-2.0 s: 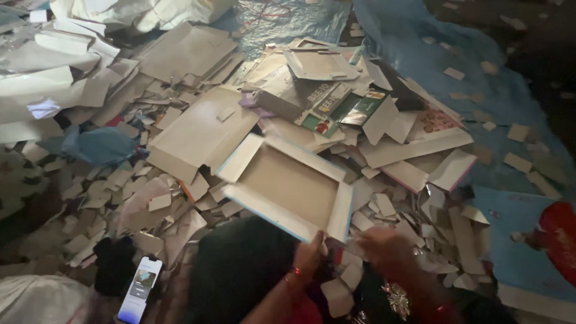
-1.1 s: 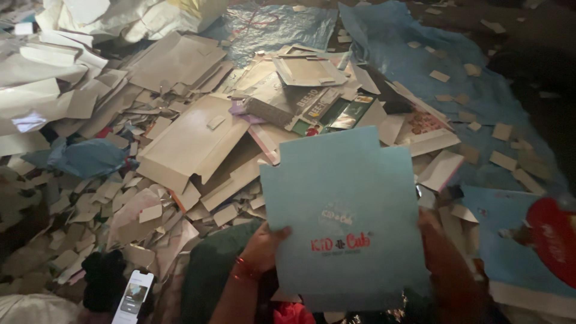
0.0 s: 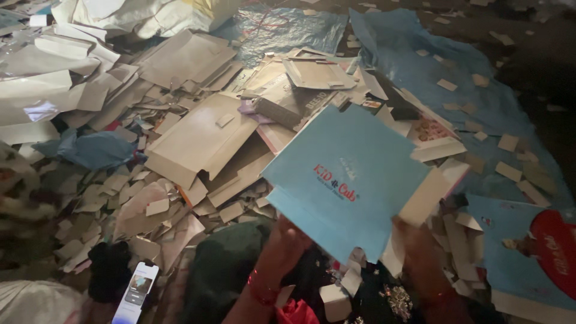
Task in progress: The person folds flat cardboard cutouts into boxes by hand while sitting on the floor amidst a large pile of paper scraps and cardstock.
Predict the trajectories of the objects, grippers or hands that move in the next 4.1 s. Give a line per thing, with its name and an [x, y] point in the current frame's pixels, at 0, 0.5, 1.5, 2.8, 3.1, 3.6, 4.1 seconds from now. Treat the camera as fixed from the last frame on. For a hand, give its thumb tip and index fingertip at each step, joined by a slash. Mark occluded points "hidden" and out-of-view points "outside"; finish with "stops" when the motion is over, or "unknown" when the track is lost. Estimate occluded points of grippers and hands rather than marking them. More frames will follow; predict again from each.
light blue Kid Cub cardboard box: [351, 184] [368, 203] [307, 239] [489, 149] outside [532, 240] [542, 242]
left hand: [290, 231]/[307, 208] [277, 206]/[269, 204] [245, 271]/[240, 254] [248, 208]/[250, 209] [259, 208]/[251, 195] [268, 216]/[262, 204] [270, 220]/[264, 208]
right hand: [397, 235]/[396, 223] [415, 248]/[413, 224] [359, 255]/[351, 237] [538, 230]/[545, 238] outside [552, 283]/outside [476, 247]/[478, 229]

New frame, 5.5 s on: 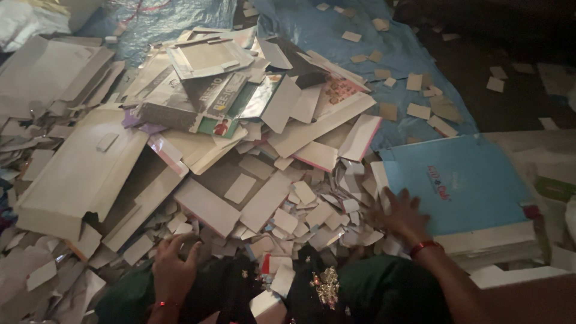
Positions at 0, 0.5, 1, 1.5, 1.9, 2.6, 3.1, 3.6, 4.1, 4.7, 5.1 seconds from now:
light blue Kid Cub cardboard box: [453, 186] [462, 188] [460, 189] [451, 184] [425, 188] stops
light blue Kid Cub cardboard box: hidden hidden hidden hidden hidden hidden [304, 121] [237, 86] [222, 189] [224, 191] [217, 182]
left hand: [198, 245]/[190, 235] [200, 247]/[193, 236] [201, 248]/[194, 237] [202, 246]/[194, 235] [213, 250]/[204, 238] [223, 256]/[215, 246] [228, 250]/[222, 246] [228, 240]/[224, 230] [245, 233]/[249, 230] [248, 236]/[249, 232] [241, 224]/[245, 226]
right hand: [371, 215]/[387, 190] [389, 201]/[395, 182] [392, 222]/[396, 200] [381, 224]/[385, 199] [373, 190]/[376, 190] [278, 167]/[282, 164] [284, 118]/[288, 118] [338, 95]/[341, 94] [272, 250]/[267, 236] [249, 247]/[256, 252] outside

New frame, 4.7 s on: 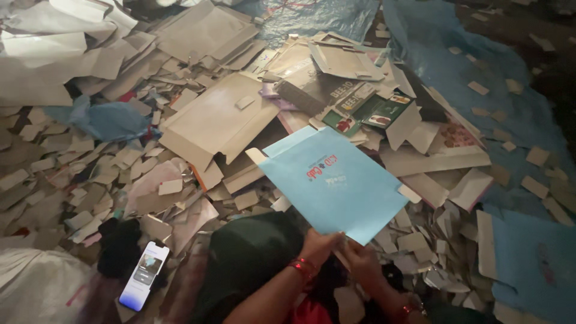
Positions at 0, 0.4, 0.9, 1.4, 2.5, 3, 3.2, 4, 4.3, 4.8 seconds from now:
light blue Kid Cub cardboard box: [331, 184] [322, 174] [386, 168] [320, 191] [333, 186] [336, 192] [338, 189] [341, 180] [365, 187] [358, 203]
left hand: [341, 233]/[340, 230] [332, 220]/[332, 223] [366, 258]/[362, 255] [348, 238]/[346, 233] [348, 233]/[343, 234] [368, 231]/[369, 238] [365, 233]/[365, 238] [336, 225]/[331, 234] [349, 235]/[350, 243] [301, 196]/[308, 181]
right hand: [340, 243]/[342, 250] outside/[328, 320] [373, 233]/[381, 219] [359, 252]/[355, 241] [351, 248]/[349, 236] [350, 237]/[352, 227] [353, 236]/[355, 228] [369, 273]/[370, 266] [404, 232]/[414, 216] [411, 241]/[398, 243]

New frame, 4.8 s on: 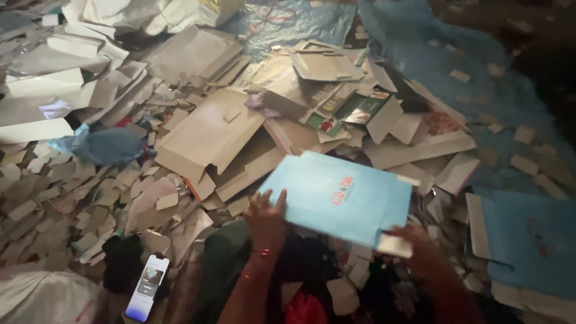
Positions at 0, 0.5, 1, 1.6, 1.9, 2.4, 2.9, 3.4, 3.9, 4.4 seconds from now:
light blue Kid Cub cardboard box: [337, 200] [324, 188] [322, 187] [325, 195] [336, 172] [298, 194] [331, 194] [307, 185] [321, 184] [315, 178]
left hand: [280, 199]/[284, 183] [338, 233]/[341, 235] [333, 233]/[332, 233] [324, 237]/[337, 240] [346, 258]/[349, 251] [329, 234]/[332, 236] [335, 237]/[336, 242] [322, 226]/[326, 232] [325, 224]/[329, 231] [326, 223]/[323, 225]
right hand: [394, 232]/[384, 236] [347, 239]/[345, 237] [333, 246]/[331, 245] [367, 227]/[363, 210] [394, 221]/[397, 214] [339, 243]/[337, 246] [333, 270]/[338, 271] [341, 252]/[357, 238] [335, 255]/[331, 252] [354, 267]/[361, 264]

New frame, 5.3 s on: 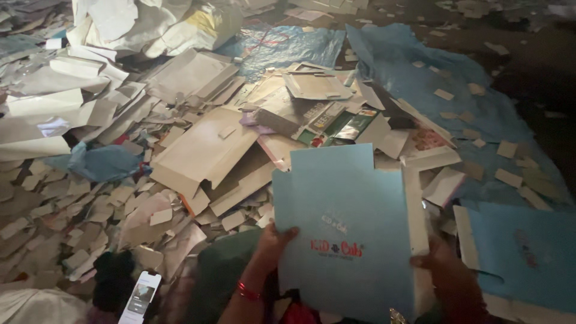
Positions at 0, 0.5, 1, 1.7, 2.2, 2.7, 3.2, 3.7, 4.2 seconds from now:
light blue Kid Cub cardboard box: [347, 229] [351, 236] [356, 180] [330, 211] [332, 232] [309, 210] [572, 203] [537, 256] [511, 252]
left hand: [298, 229]/[300, 227] [288, 235]/[288, 223] [261, 222]/[295, 213] [254, 216]/[270, 208] [267, 217]/[262, 214] [275, 226]/[270, 214] [274, 228]/[281, 227] [283, 235]/[288, 232] [306, 247]/[306, 244]
right hand: [417, 244]/[409, 234] [420, 240]/[420, 239] [412, 227]/[420, 228] [403, 243]/[403, 232] [373, 261]/[368, 245] [394, 238]/[388, 229] [572, 267]/[575, 264] [555, 305]/[560, 306] [470, 223]/[470, 219]

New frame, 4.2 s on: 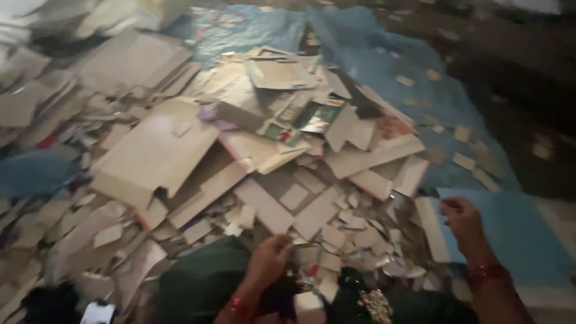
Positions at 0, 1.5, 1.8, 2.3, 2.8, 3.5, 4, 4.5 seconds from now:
light blue Kid Cub cardboard box: hidden hidden hidden [307, 155] [333, 210] [270, 190] [266, 205] [258, 201]
left hand: [290, 244]/[289, 241] [312, 267]/[313, 260] [314, 266]/[313, 259] [316, 249]/[315, 243] [295, 238]/[303, 238] [309, 262]/[313, 259] [302, 249]/[304, 253] [292, 244]/[294, 249]
right hand: [443, 206]/[443, 202] [298, 171]/[303, 163] [299, 161]/[301, 155] [342, 164]/[340, 165] [393, 229]/[385, 218] [316, 267]/[316, 270] [307, 267]/[303, 261] [299, 302]/[305, 301]

